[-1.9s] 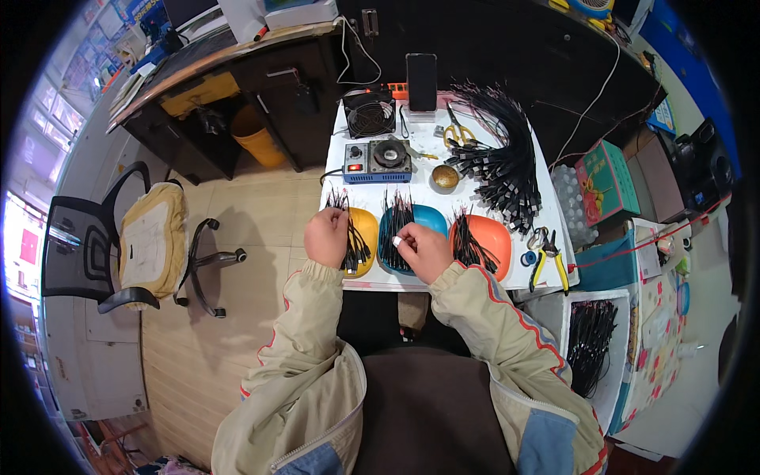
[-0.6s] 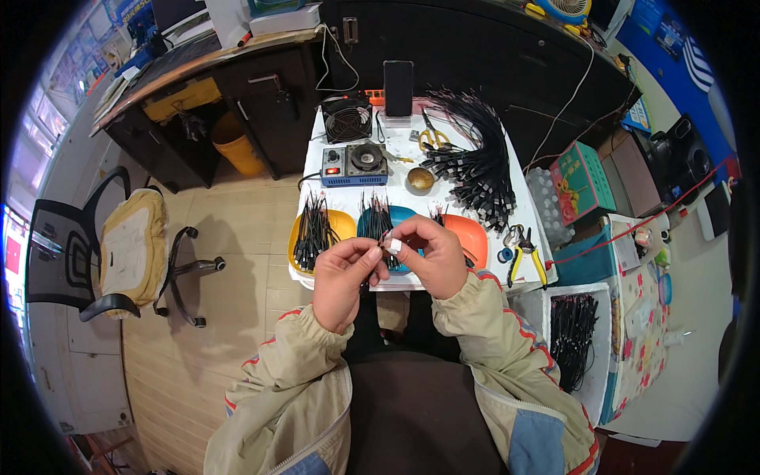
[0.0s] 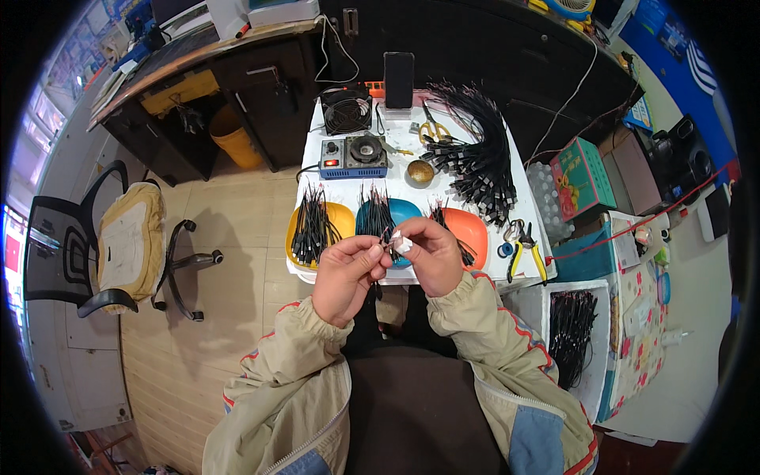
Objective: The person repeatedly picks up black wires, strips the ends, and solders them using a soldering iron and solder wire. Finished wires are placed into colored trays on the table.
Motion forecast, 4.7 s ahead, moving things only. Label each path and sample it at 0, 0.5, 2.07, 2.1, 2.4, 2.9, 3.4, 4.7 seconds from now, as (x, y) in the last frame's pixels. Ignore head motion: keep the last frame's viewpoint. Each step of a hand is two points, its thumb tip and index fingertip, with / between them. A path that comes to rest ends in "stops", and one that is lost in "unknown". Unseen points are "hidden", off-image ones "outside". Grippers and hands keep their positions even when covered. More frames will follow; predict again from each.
short black cable: (376, 261) (384, 269) (408, 258) (409, 259) (412, 266) (418, 265) (417, 267) (392, 300)
short black cable: (379, 261) (387, 269) (411, 258) (412, 259) (413, 266) hidden hidden hidden
left hand: (376, 247)/(382, 242) (381, 256)/(383, 260) (413, 234)/(421, 229) (414, 233)/(423, 228) (421, 240)/(429, 232) (424, 248)/(431, 247) (427, 256)/(435, 261) (395, 288)/(408, 286)
right hand: (398, 245)/(399, 237) (397, 247)/(394, 240) (449, 239)/(446, 233) (442, 247)/(439, 242) (429, 259)/(429, 251) (443, 241)/(441, 237) (439, 241)/(430, 241) (402, 295)/(399, 291)

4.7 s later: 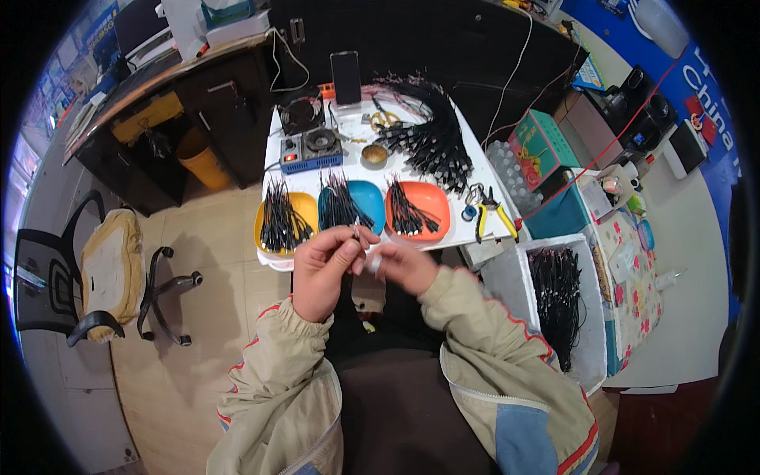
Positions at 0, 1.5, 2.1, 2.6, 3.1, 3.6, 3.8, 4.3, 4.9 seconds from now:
short black cable: (354, 255) (388, 269) (390, 271) (391, 276) (394, 281) (397, 282) (394, 282) stops
long black USB cable: (360, 267) (390, 269) (392, 271) (393, 274) hidden hidden hidden hidden hidden
left hand: (355, 242)/(368, 239) (391, 267)/(392, 260) (390, 264)/(395, 262) (392, 271)/(401, 279) (395, 279)/(404, 284) (397, 284)/(407, 287) (392, 281)/(402, 282) (391, 281)/(402, 284) (389, 279)/(396, 285)
right hand: (371, 267)/(368, 265) (409, 259)/(415, 251) (404, 264)/(414, 259) (410, 261)/(404, 258) (408, 264)/(397, 257) (409, 269)/(399, 253) (404, 271)/(394, 250) (404, 270)/(393, 249) (417, 254)/(407, 260)

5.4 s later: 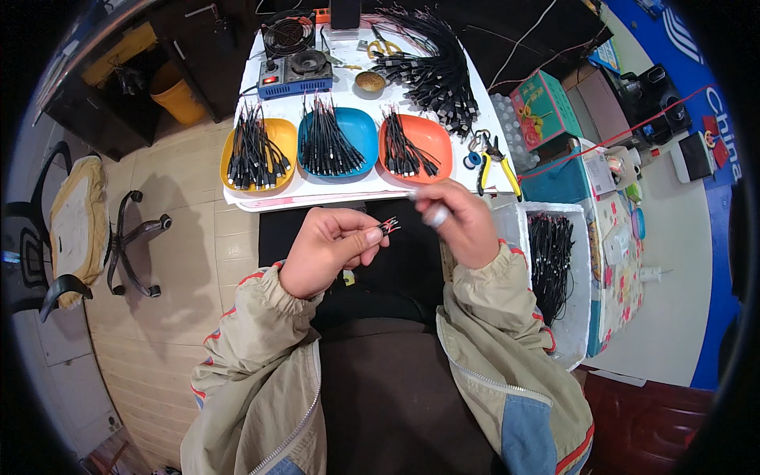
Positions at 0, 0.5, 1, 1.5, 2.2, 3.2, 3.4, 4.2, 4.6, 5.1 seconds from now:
short black cable: (380, 232) (389, 237) (389, 236) (392, 241) (384, 252) stops
left hand: (378, 231)/(384, 243) (388, 247)/(390, 237) (383, 241)/(386, 233) (385, 247)/(390, 240) (381, 255)/(388, 256) (366, 245)/(381, 243) (369, 250)/(384, 251) (374, 250)/(379, 242) (378, 251)/(383, 244) (372, 247)/(385, 250)
right hand: (430, 210)/(424, 198) (409, 236)/(416, 228) (414, 233)/(417, 223) (418, 241)/(417, 228) (402, 258)/(402, 243) (397, 251)/(400, 234) (399, 256)/(403, 243) (394, 244)/(392, 238) (399, 249)/(401, 240) (399, 252)/(403, 239)

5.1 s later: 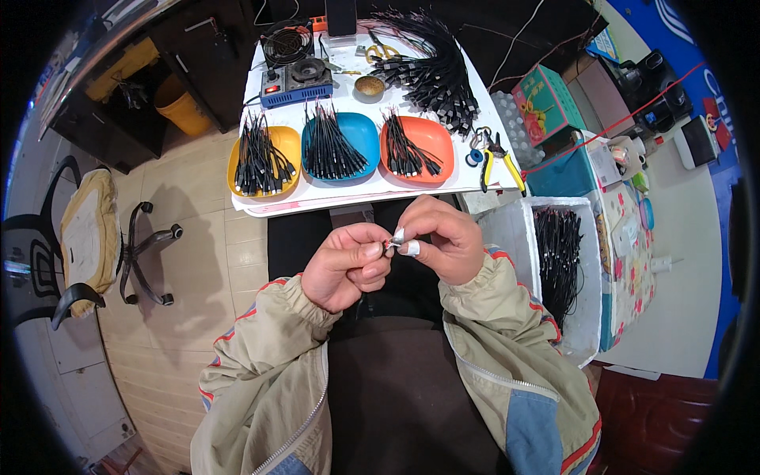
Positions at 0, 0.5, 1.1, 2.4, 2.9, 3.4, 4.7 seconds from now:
short black cable: (384, 251) (386, 242) (325, 142) (318, 119) (265, 130) (261, 140) (427, 132)
left hand: (374, 245)/(387, 248) (384, 249)/(391, 240) (359, 111)/(370, 98) (371, 75)/(373, 71) (302, 71)/(302, 66) (294, 77)/(292, 76) (417, 114)/(415, 96)
right hand: (402, 249)/(405, 236) (401, 244)/(400, 231) (406, 204)/(403, 207) (414, 199)/(409, 202) (399, 208)/(393, 208) (393, 203)/(388, 204) (424, 175)/(414, 180)

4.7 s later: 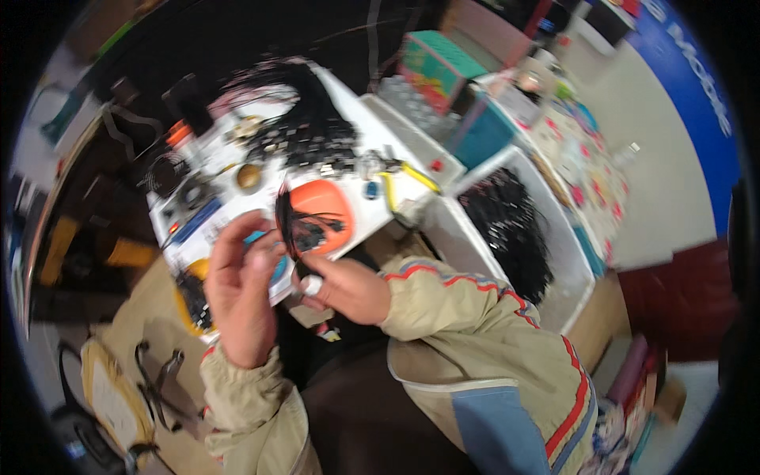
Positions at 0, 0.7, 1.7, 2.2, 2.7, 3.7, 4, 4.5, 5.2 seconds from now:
short black cable: (291, 237) (511, 206) hidden hidden hidden hidden hidden hidden hidden
short black cable: hidden hidden (193, 291) (221, 302) (245, 317) (285, 346) (283, 344) (292, 322) (265, 306)
short black cable: hidden hidden (264, 251) (255, 282) (259, 319) (286, 345) (285, 343) (292, 322) (266, 306)
left hand: (262, 252)/(257, 221) (247, 302)/(249, 293) (176, 270)/(176, 271) (199, 273)/(203, 268) (235, 300)/(239, 292) (276, 340)/(285, 338) (272, 337)/(281, 333) (291, 319)/(294, 307) (254, 289)/(260, 277)
right hand: (305, 285)/(304, 286) (516, 200)/(521, 194) (260, 235)/(260, 230) (245, 274)/(248, 269) (257, 312)/(257, 304) (281, 319)/(271, 310) (281, 317)/(276, 313) (290, 295)/(276, 293) (294, 242)/(297, 237)

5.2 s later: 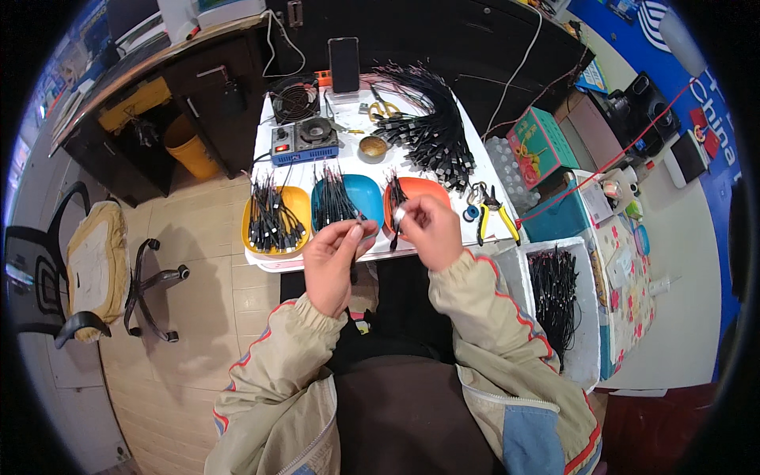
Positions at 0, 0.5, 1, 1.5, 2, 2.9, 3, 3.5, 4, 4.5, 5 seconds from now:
short black cable: (354, 252) (370, 263) (377, 264) (381, 261) (384, 265) (371, 270) (368, 265) (367, 274) (364, 253) (336, 266) (312, 256)
short black cable: (355, 252) (370, 263) hidden hidden hidden hidden hidden hidden hidden hidden hidden
short black cable: (395, 228) (376, 259) (381, 262) (383, 258) (386, 262) hidden hidden hidden hidden hidden hidden
long black USB cable: hidden hidden hidden hidden hidden hidden hidden (431, 110) (440, 97) (374, 293) (382, 274)
left hand: (355, 231)/(364, 225) (371, 238)/(380, 230) (379, 245)/(385, 242) (378, 248)/(388, 246) (382, 251)/(391, 251) (376, 255)/(385, 258) (374, 251)/(383, 254) (375, 254)/(385, 258) (368, 230)/(380, 234) (330, 221)/(346, 208) (315, 245)/(324, 237)
right hand: (402, 216)/(406, 214) (380, 259)/(387, 256) (393, 241)/(393, 230) (396, 238)/(392, 234) (397, 246)/(393, 240) (390, 226)/(383, 227) (417, 139)/(418, 142) (429, 118)/(442, 120) (448, 84)/(451, 94) (369, 291)/(372, 288) (381, 264)/(375, 256)

